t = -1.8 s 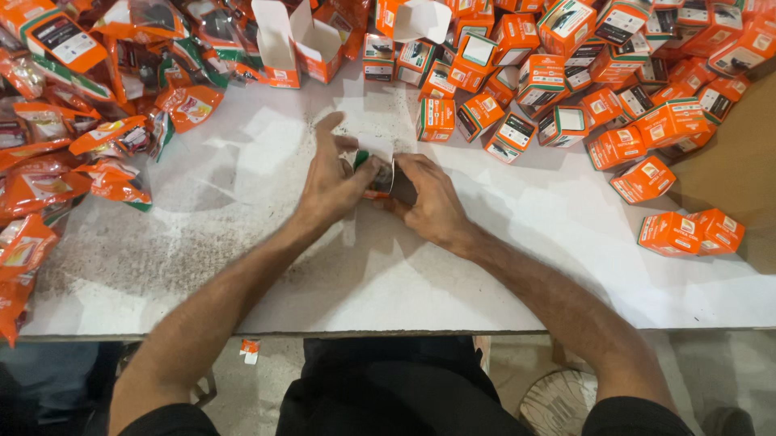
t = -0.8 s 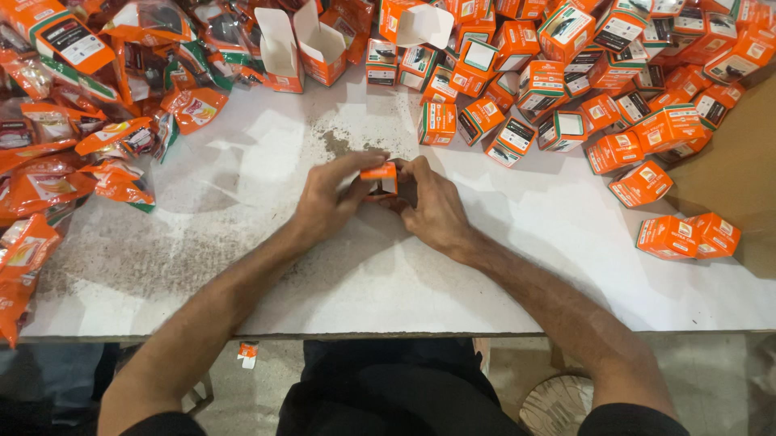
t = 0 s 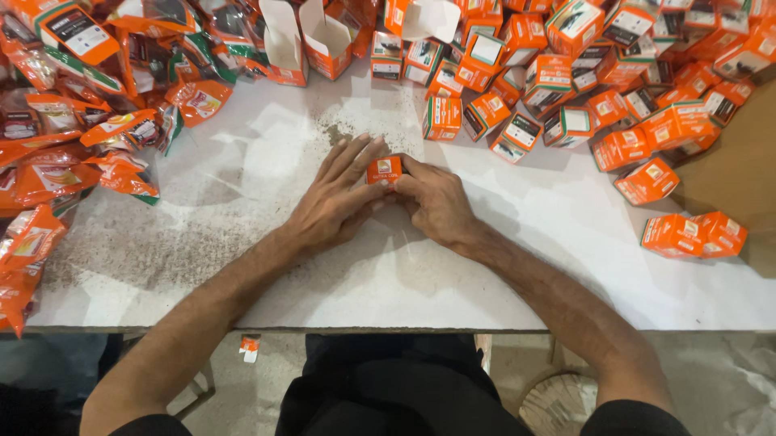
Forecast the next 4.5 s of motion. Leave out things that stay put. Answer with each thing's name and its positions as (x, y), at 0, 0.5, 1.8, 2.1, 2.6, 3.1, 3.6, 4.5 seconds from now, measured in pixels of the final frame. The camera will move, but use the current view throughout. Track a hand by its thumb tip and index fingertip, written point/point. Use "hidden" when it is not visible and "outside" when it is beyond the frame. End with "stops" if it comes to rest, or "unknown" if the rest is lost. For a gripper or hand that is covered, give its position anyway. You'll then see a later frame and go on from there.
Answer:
small orange carton: (285, 48) (317, 77) (387, 178) (390, 180) (377, 175) (373, 175) (378, 178) (371, 172)
orange plastic packet with part: (200, 101) (200, 101) (378, 165) (383, 180) (375, 171) hidden hidden hidden
left hand: (375, 205)/(384, 188) (335, 142)/(340, 126) (384, 189)/(380, 156) (378, 178)/(382, 167) (372, 163)/(357, 160) (372, 168)/(377, 154) (371, 188)/(374, 168) (365, 212)/(377, 187)
right hand: (400, 202)/(393, 189) (389, 190)/(414, 124) (390, 200)/(389, 155) (389, 199)/(392, 153) (390, 196)/(387, 158) (389, 199)/(380, 168) (390, 196)/(392, 165) (391, 201)/(382, 183)

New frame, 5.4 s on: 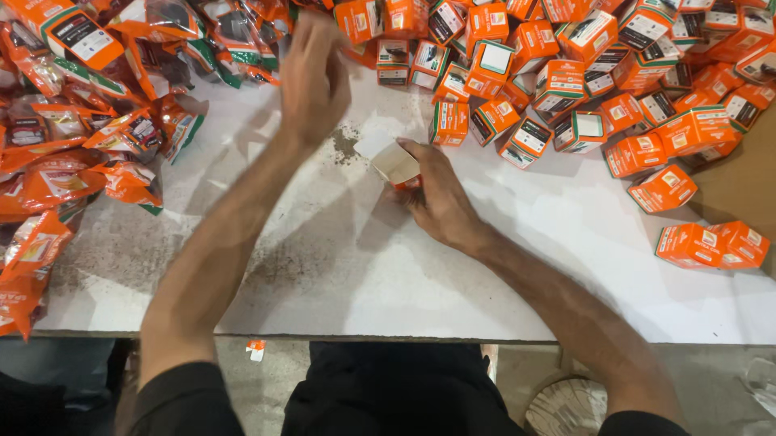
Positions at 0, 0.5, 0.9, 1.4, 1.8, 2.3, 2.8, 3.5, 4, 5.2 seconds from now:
small orange carton: (398, 167) (404, 168) (403, 174) (399, 189) (395, 187) (385, 179) (395, 186) (389, 179) hidden hidden
small orange carton: (361, 21) (361, 21) (361, 21) (361, 21) (361, 21) (361, 21) (361, 21) (361, 21) (378, 21) (394, 182)
orange plastic packet with part: hidden hidden (301, 119) (394, 197) (389, 184) hidden hidden hidden hidden hidden
left hand: (335, 46)/(347, 28) (395, 42)/outside (311, 141)/(298, 110) (388, 205)/(382, 193) (382, 188)/(387, 175) (382, 179)/(374, 166) (380, 178)/(389, 153) (377, 201)/(385, 189) (377, 36)/(370, 5) (345, 157)/(335, 130)
right hand: (390, 194)/(403, 143) (392, 199)/(411, 138) (396, 206)/(397, 151) (396, 209)/(396, 167) (388, 210)/(394, 161) (398, 206)/(391, 170) (396, 205)/(396, 176) (401, 204)/(394, 187) (420, 166)/(434, 116) (393, 212)/(402, 160)

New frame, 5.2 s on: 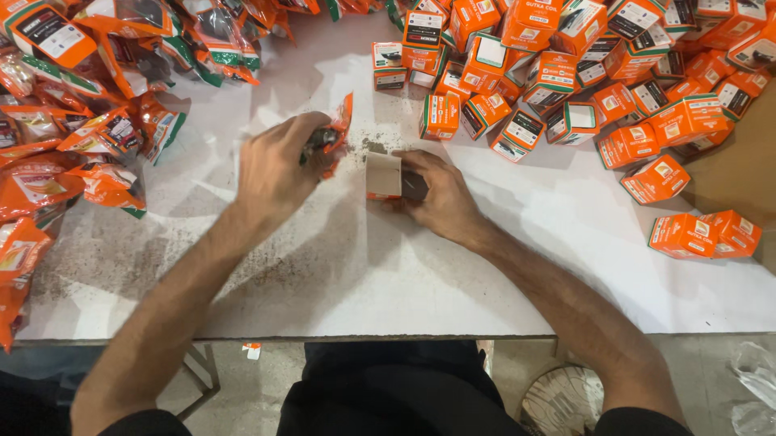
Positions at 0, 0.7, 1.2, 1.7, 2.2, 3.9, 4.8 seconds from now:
small orange carton: hidden hidden hidden hidden hidden (348, 16) (378, 160)
orange plastic packet with part: (330, 137) (396, 163) hidden hidden hidden hidden hidden
left hand: (334, 153)/(324, 126) (389, 173)/(387, 159) (376, 164)/(373, 146) (374, 166)/(386, 150) (383, 198)/(385, 178) (335, 41)/(332, 11) (361, 163)/(338, 142)
right hand: (386, 209)/(393, 156) (389, 204)/(389, 157) (391, 201)/(391, 160) (394, 200)/(393, 172) (400, 204)/(395, 169) (381, 186)/(418, 108) (379, 195)/(389, 153)

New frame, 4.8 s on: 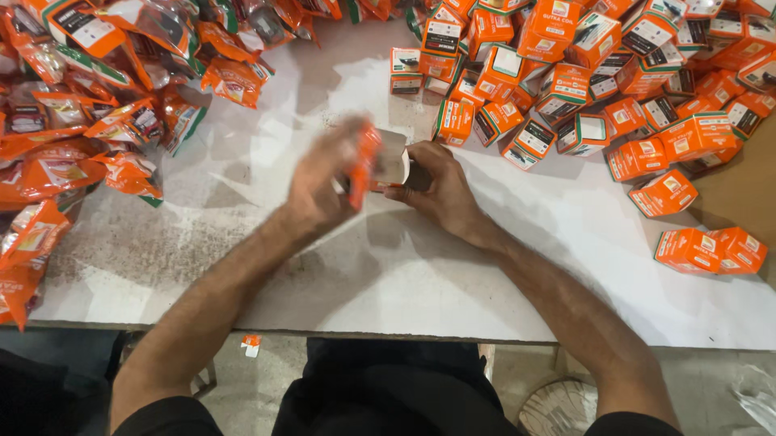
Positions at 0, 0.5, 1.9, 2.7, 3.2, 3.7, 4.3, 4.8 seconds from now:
small orange carton: (389, 162) (393, 170) (388, 170) (475, 46) (529, 35) stops
small orange carton: hidden hidden hidden hidden (371, 158) (393, 161) (399, 170) (395, 172)
orange plastic packet with part: (360, 163) (388, 166) hidden hidden hidden hidden hidden hidden
orange plastic packet with part: (235, 81) (235, 81) (235, 81) (235, 81) (235, 81) (222, 77) (373, 170) (383, 165)
left hand: (373, 164)/(353, 142) (381, 165)/(384, 150) (384, 181)/(387, 162) (299, 107)/(298, 78) (331, 137)/(351, 117) (287, 99)/(250, 56) (365, 175)/(369, 161) (381, 184)/(382, 155)
right hand: (389, 196)/(400, 156) (386, 194)/(397, 151) (397, 191)/(405, 154) (449, 95)/(458, 71) (382, 184)/(389, 131) (386, 182)/(402, 138) (391, 191)/(398, 152) (386, 194)/(400, 155)

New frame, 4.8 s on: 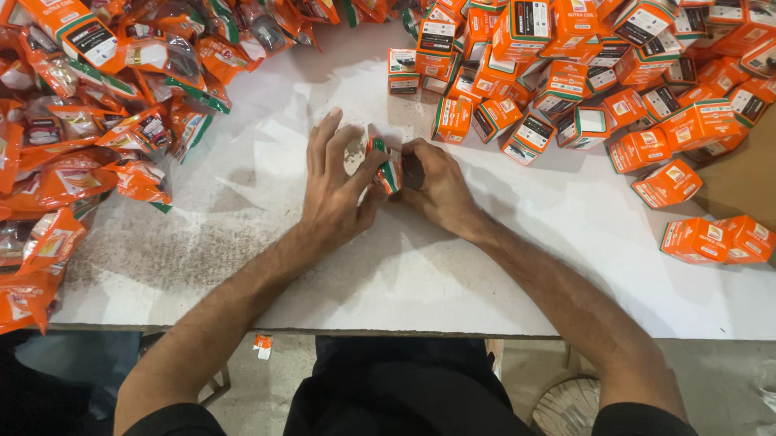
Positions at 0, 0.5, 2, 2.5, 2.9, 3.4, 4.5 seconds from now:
small orange carton: hidden hidden (315, 123) (332, 120) (379, 158) (386, 160) (378, 161)
orange plastic packet with part: (188, 127) (188, 127) (188, 127) (188, 127) (177, 125) (323, 156) hidden
left hand: (383, 184)/(383, 155) (390, 153)/(375, 147) (389, 193)/(388, 174) (350, 154)/(346, 125) (231, 114)/(196, 105) (340, 173)/(324, 149) (375, 153)/(375, 148)
right hand: (389, 194)/(401, 155) (389, 193)/(404, 150) (396, 191)/(395, 170) (385, 175)/(414, 102) (384, 184)/(392, 139) (389, 189)/(396, 149) (392, 190)/(386, 154)

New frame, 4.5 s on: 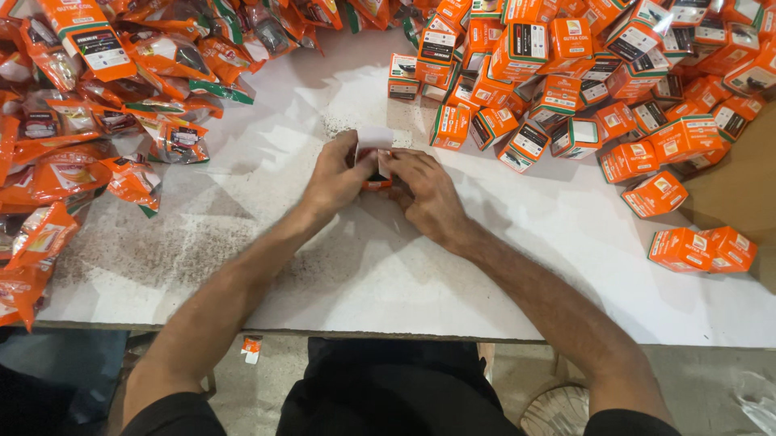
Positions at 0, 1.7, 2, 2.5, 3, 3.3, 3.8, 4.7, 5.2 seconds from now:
small orange carton: (376, 165) (380, 169) (437, 76) hidden hidden hidden hidden hidden hidden
small orange carton: hidden hidden hidden hidden (252, 24) (378, 168) (351, 157) (398, 171) (397, 176)
orange plastic packet with part: (173, 137) (173, 137) (173, 137) (173, 137) (173, 137) (173, 137) (296, 148) (387, 184) (390, 171)
left hand: (373, 156)/(373, 151) (383, 204)/(380, 183) (351, 164)/(348, 130) unknown
right hand: (389, 194)/(384, 158) (391, 197)/(393, 151) (418, 104)/(483, 48) (384, 175)/(390, 126) (359, 194)/(380, 130) (381, 192)/(380, 140) (362, 184)/(365, 136) (391, 202)/(385, 147) (386, 204)/(389, 152)

